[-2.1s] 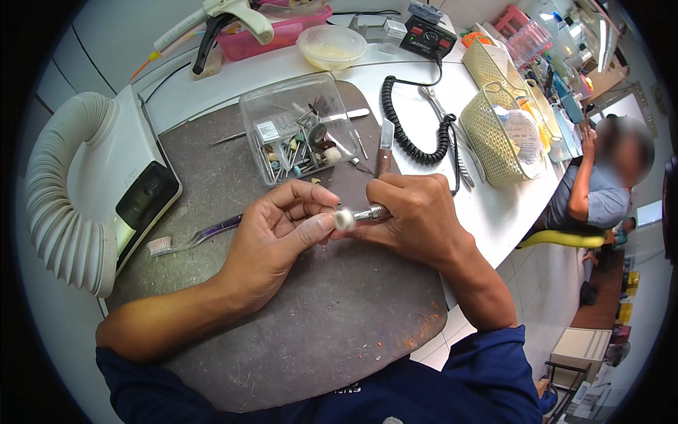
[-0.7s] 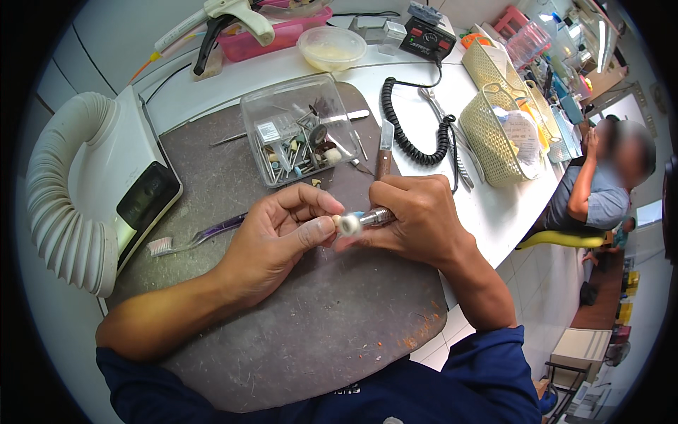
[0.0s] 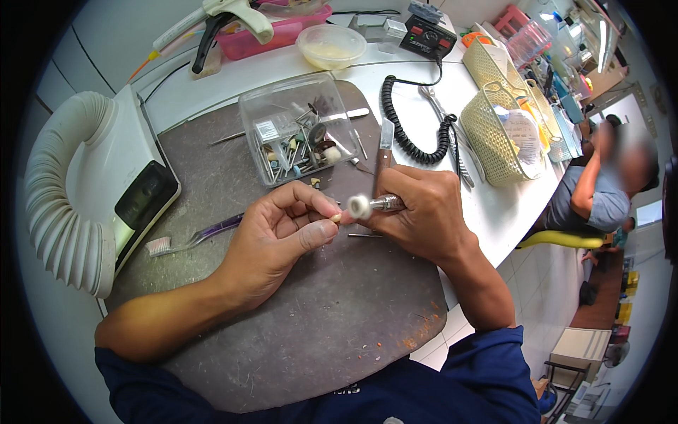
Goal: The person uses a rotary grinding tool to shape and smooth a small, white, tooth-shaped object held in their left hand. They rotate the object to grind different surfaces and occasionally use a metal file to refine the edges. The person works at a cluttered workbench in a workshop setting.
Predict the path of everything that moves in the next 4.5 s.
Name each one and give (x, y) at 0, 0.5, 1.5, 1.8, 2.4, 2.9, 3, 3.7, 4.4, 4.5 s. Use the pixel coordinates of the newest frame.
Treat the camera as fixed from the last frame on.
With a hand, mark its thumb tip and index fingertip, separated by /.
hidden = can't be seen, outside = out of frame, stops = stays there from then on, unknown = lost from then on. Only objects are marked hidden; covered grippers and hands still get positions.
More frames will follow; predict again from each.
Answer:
rotary handpiece with white polishing wheel: (392, 202) (391, 202) (385, 206) (381, 213) (383, 207) (393, 203) (390, 205) (389, 208) (380, 215) (380, 213)
right hand: (352, 216)/(390, 200) (354, 215)/(390, 200) (345, 244)/(392, 205) (341, 246)/(391, 213) (346, 237)/(391, 206) (353, 220)/(394, 202) (354, 219)/(393, 203) (353, 220)/(393, 206) (342, 239)/(390, 212) (343, 239)/(390, 212)

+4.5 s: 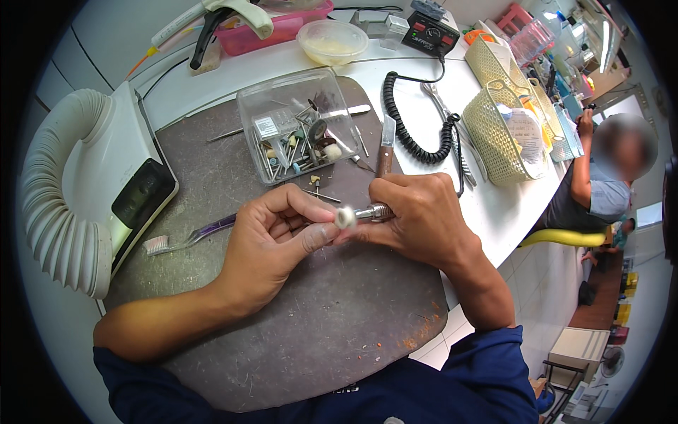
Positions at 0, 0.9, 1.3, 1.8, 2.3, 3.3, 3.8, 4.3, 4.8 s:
left hand: (335, 231)/(326, 219) (327, 217)/(332, 207) (335, 224)/(340, 210) (332, 224)/(336, 205) (335, 225)/(333, 210) (331, 222)/(330, 210) (330, 222)/(324, 208) (332, 220)/(329, 207) (343, 217)/(342, 207)
right hand: (343, 238)/(391, 211) (359, 219)/(394, 204) (357, 221)/(393, 204) (344, 239)/(394, 207) (341, 236)/(390, 211) (344, 234)/(393, 209) stops

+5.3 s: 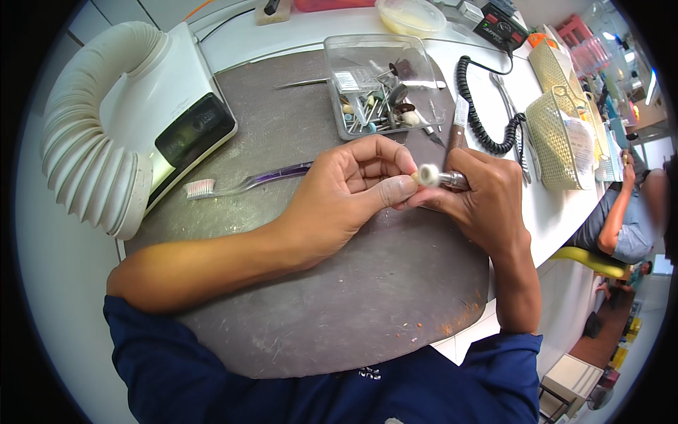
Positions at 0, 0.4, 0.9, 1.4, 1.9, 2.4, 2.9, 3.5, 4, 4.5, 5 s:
rotary handpiece with white polishing wheel: (458, 180) (454, 183) (444, 188) (445, 180) (438, 185) (444, 177) (441, 184) (441, 183) (443, 180) (442, 183) (445, 175)
left hand: (416, 183)/(413, 172) (415, 186)/(412, 172) (409, 182)/(406, 170) (408, 183)/(399, 169) (405, 182)/(403, 168) stops

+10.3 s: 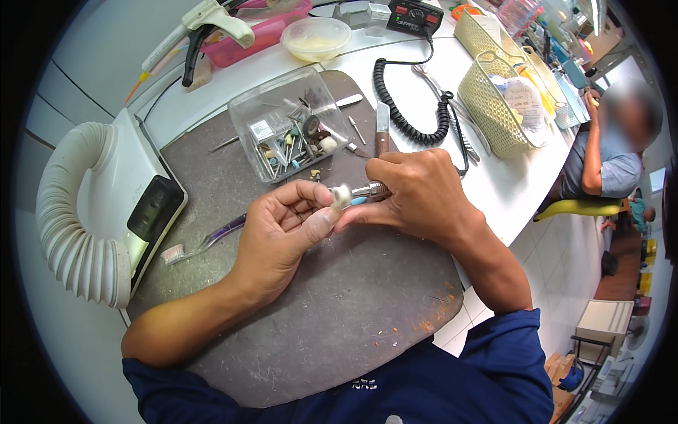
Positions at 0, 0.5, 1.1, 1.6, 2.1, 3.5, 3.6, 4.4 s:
rotary handpiece with white polishing wheel: (377, 190) (377, 193) (383, 187) (382, 183) (349, 189) (367, 178) (364, 179) (365, 192)
small tooth-shaped crown: (335, 208) hidden hidden (338, 203) hidden (326, 194) (322, 195) hidden
left hand: (332, 212)/(333, 199) (334, 210)/(334, 196) (335, 203)/(337, 192) (333, 206)/(334, 196) (320, 202)/(314, 191) (323, 201)/(317, 186) (323, 200)/(317, 185) (325, 204)/(318, 197)
right hand: (341, 229)/(394, 191) (339, 229)/(393, 192) (343, 222)/(394, 189) (342, 223)/(393, 189) (329, 225)/(372, 189) (334, 216)/(388, 184) (334, 217)/(388, 184) (337, 225)/(386, 191)

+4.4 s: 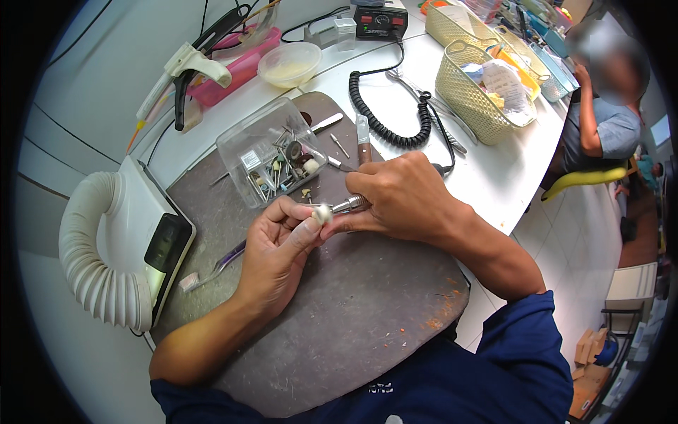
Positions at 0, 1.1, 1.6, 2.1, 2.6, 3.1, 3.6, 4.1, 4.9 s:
rotary handpiece with white polishing wheel: (358, 202) (360, 197) (393, 124) (384, 143) (381, 143) (400, 147) stops
small tooth-shaped crown: hidden (320, 221) (319, 219) (320, 219) hidden hidden hidden hidden (338, 262)
purple toothbrush: (221, 263) (221, 263) (221, 263) (221, 263) (221, 263) (221, 263) (264, 266) (245, 266) (245, 266)
slim metal scalpel: (278, 145) (278, 145) (278, 145) (278, 145) (278, 145) (278, 145) (278, 145) (277, 146) (376, 120)
left hand: (316, 220)/(309, 215) (319, 225)/(318, 215) (320, 226)/(315, 213) (324, 227)/(316, 213) (356, 264)/(360, 255) (396, 353)/(405, 352) (387, 337)/(395, 329) (366, 308)/(375, 302) (342, 269)/(335, 256)
right hand: (331, 237)/(376, 199) (333, 237)/(377, 195) (377, 138)/(393, 121) (380, 151)/(382, 132) (367, 147)/(369, 136) (284, 249)/(271, 243) (307, 237)/(290, 234) (340, 154)/(338, 144) (396, 135)/(389, 115)

